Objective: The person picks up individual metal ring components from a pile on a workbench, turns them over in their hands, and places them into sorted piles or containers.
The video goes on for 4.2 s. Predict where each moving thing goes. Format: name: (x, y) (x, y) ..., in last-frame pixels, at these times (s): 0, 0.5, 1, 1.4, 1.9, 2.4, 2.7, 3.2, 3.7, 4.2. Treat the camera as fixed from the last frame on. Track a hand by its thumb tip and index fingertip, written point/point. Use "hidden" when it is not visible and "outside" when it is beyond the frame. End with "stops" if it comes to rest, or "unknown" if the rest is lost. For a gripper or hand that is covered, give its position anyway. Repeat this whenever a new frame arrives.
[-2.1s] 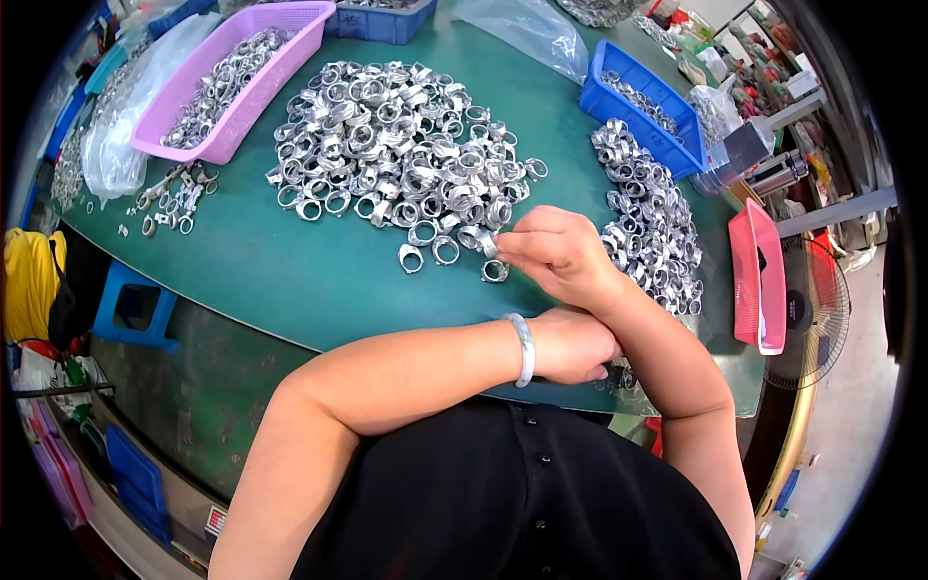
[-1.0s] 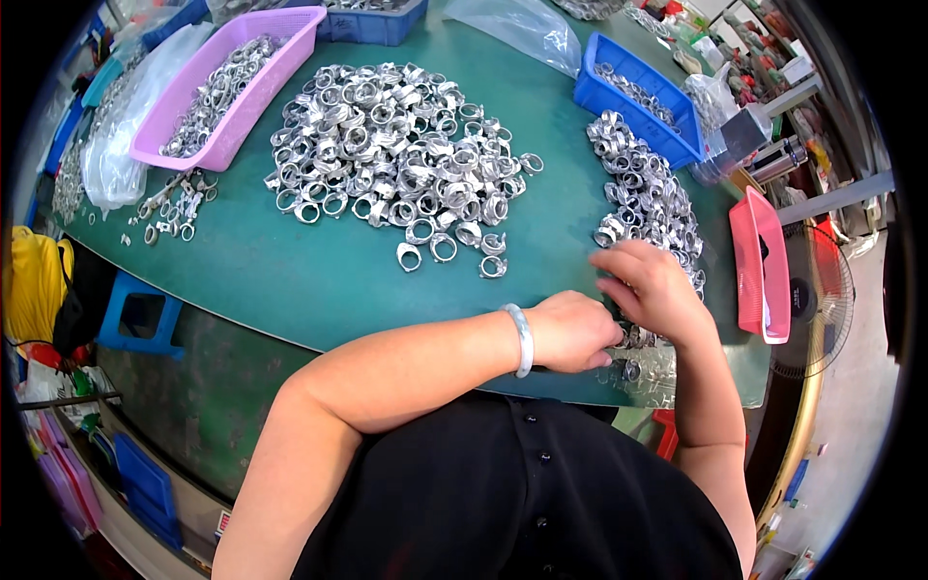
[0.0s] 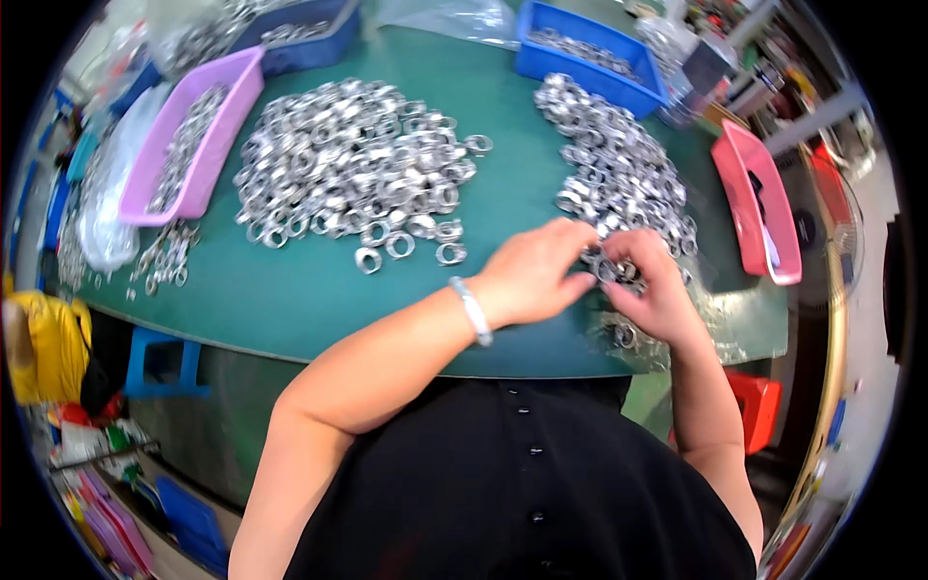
silver metal ring: (597, 261) (578, 223) (568, 218) (559, 230) (562, 233) (561, 231) (557, 225) (557, 226) (558, 235) (557, 242)
left hand: (585, 280)/(592, 244) (570, 246)/(577, 207) (561, 236)/(565, 203) (557, 250)/(555, 216) (555, 250)/(556, 216) (559, 256)/(562, 211) (561, 246)/(556, 206) (563, 248)/(555, 207) (566, 261)/(560, 217) (565, 256)/(555, 222)
right hand: (610, 286)/(612, 257) (579, 244)/(586, 209) (579, 242)/(583, 213) (578, 246)/(575, 221) (582, 243)/(578, 221) (580, 247)/(579, 221) (583, 244)/(585, 218) (585, 244)/(591, 229) (580, 247)/(583, 232) (580, 244)/(573, 231)

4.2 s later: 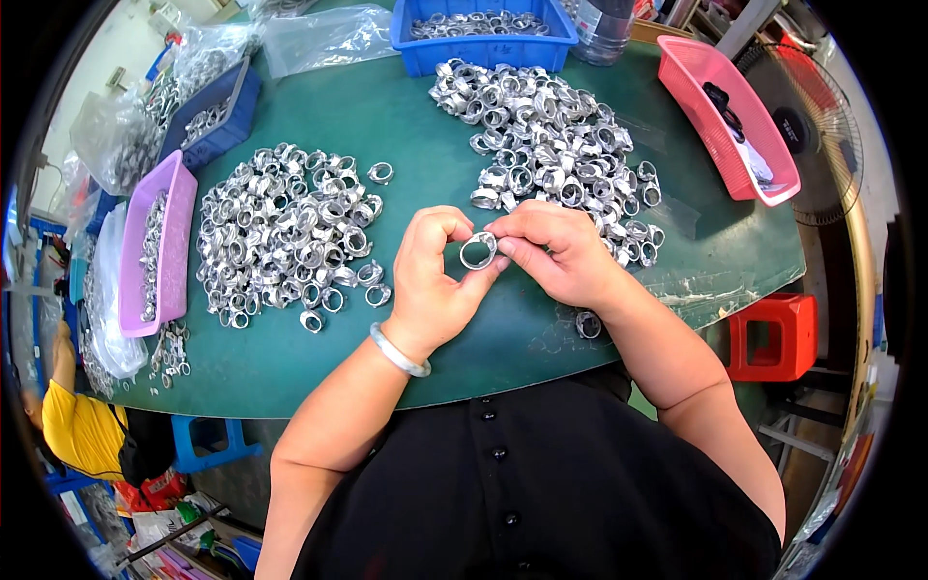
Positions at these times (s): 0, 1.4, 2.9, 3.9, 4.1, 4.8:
left hand: (497, 259)/(464, 233) (474, 228)/(453, 209) (476, 251)/(467, 205) (459, 231)/(470, 206) (435, 216)/(465, 197) (427, 217)/(469, 195)
right hand: (506, 243)/(492, 234) (487, 220)/(476, 204) (500, 237)/(488, 194) (503, 230)/(490, 194) (503, 225)/(493, 191) (504, 224)/(495, 199)

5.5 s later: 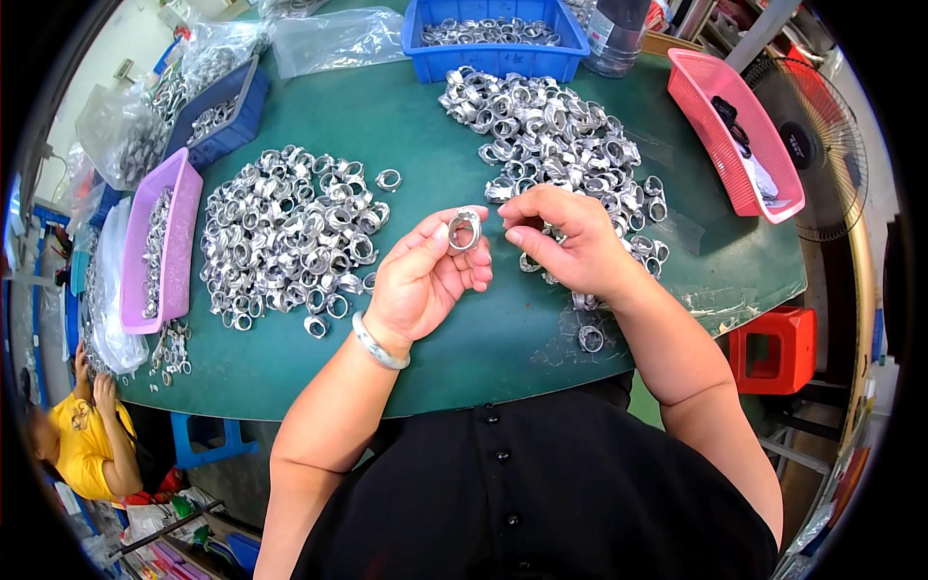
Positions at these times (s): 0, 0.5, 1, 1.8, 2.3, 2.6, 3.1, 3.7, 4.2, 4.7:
silver metal ring: (464, 229) (450, 225) (443, 234) (424, 224) (368, 182) (356, 190) (403, 184) stops
left hand: (437, 222)/(480, 209) (430, 218)/(472, 206) (431, 224)/(465, 220) (419, 218)/(445, 209) (346, 180)/(370, 173) (350, 185)/(366, 178) (370, 179)/(402, 183) (374, 178)/(417, 185) stops
right hand: (512, 235)/(507, 216) (512, 233)/(507, 218) (519, 221)/(512, 211) (511, 245)/(503, 231) (508, 242)/(497, 226) (505, 235)/(488, 212) (503, 245)/(489, 225) stops

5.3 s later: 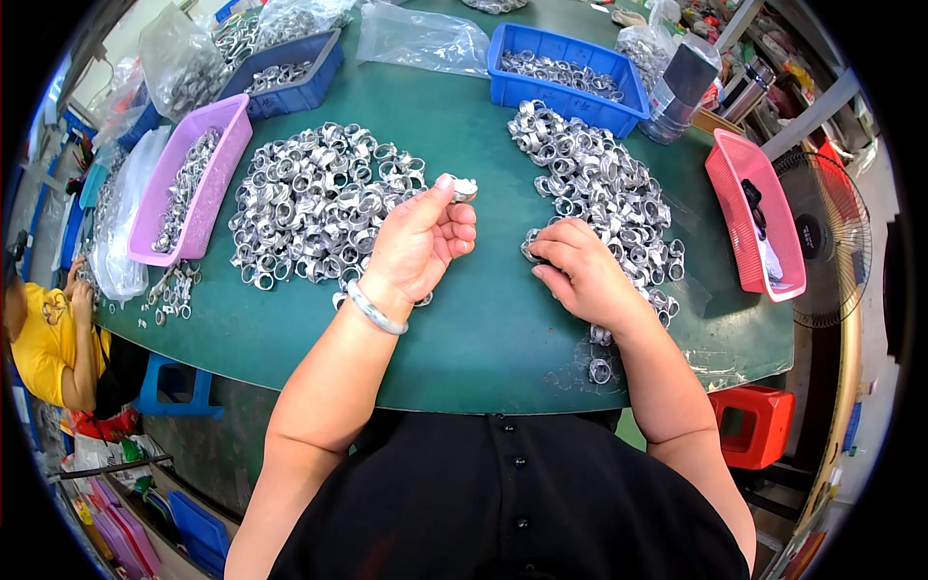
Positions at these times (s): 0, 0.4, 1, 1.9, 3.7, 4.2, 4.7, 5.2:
silver metal ring: hidden (530, 250) (531, 252) (530, 261) (523, 261) (522, 239) (512, 240) (499, 228)
silver metal ring: hidden hidden hidden (536, 254) (530, 268) (534, 266) (532, 278) (542, 277)
left hand: (441, 176)/(468, 194) (441, 175)/(468, 195) (441, 178)/(474, 202) (379, 165)/(361, 141) (522, 280)/(520, 248) (514, 257)/(523, 224) (508, 254)/(519, 229) (483, 231)/(519, 223)
right hand: (539, 273)/(533, 252) (542, 275)/(534, 254) (544, 273)/(538, 258) (546, 266)/(549, 259) (530, 283)/(528, 224) (533, 284)/(526, 241) (533, 293)/(524, 250) (544, 296)/(536, 252)

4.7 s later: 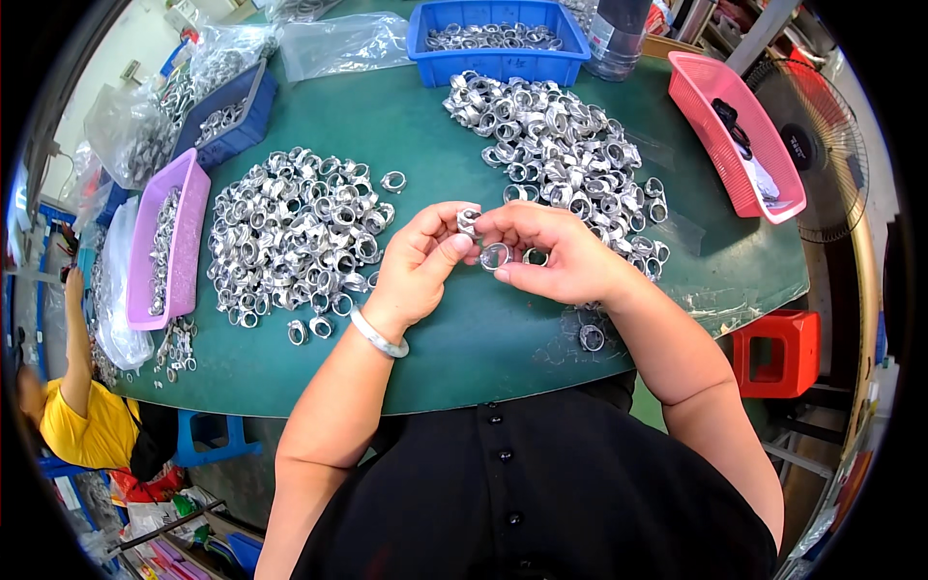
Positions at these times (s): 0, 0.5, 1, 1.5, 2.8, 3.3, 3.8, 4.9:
silver metal ring: (468, 222) (446, 214) (457, 225) (458, 225) (436, 204) (433, 206) (446, 214) hidden
left hand: (466, 238)/(474, 208) (428, 223)/(467, 204) (443, 234)/(474, 211) (441, 235)/(472, 204) (404, 200)/(460, 203) (404, 200)/(459, 205) (429, 219)/(455, 198) (489, 266)/(483, 214)
right hand: (501, 272)/(479, 230) (510, 273)/(488, 230) (514, 272)/(480, 228) (514, 273)/(478, 227) (512, 280)/(475, 233) (512, 280)/(475, 234) (513, 276)/(476, 231) (508, 263)/(479, 195)

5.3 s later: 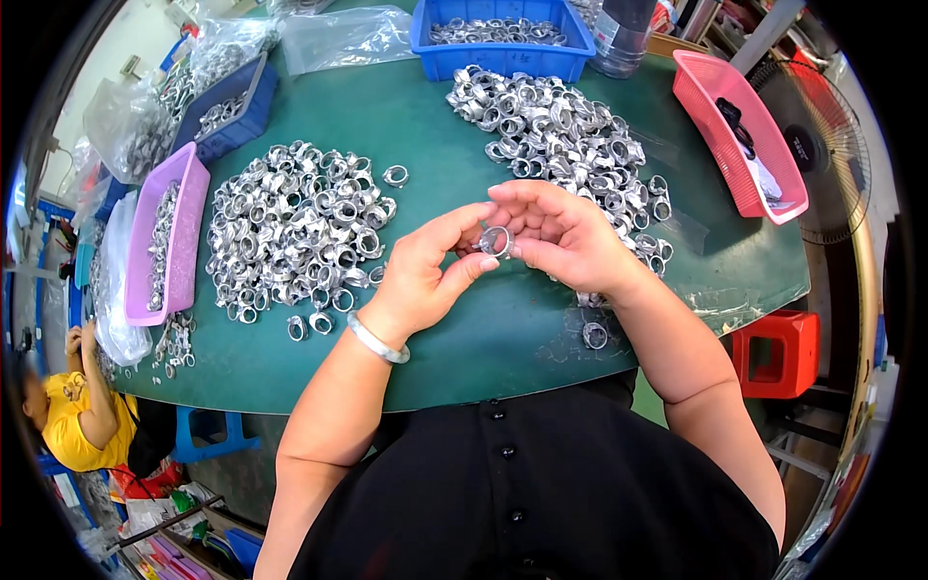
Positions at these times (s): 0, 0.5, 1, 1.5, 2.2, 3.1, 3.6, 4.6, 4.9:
silver metal ring: (493, 241) (489, 232) (488, 233) (487, 236) (485, 232) (485, 229) (459, 218) (467, 226) (470, 231)
left hand: (490, 261)/(491, 211) (482, 249)/(487, 212) (484, 255)/(482, 213) (491, 260)/(476, 211) (483, 251)/(471, 213) (477, 247)/(487, 209) (434, 223)/(474, 194) (443, 226)/(483, 206) (443, 223)/(483, 220)
right hand: (514, 247)/(488, 193) (501, 263)/(490, 212) (502, 251)/(494, 224) (503, 249)/(489, 225) (503, 250)/(492, 226) (508, 243)/(497, 221) stops

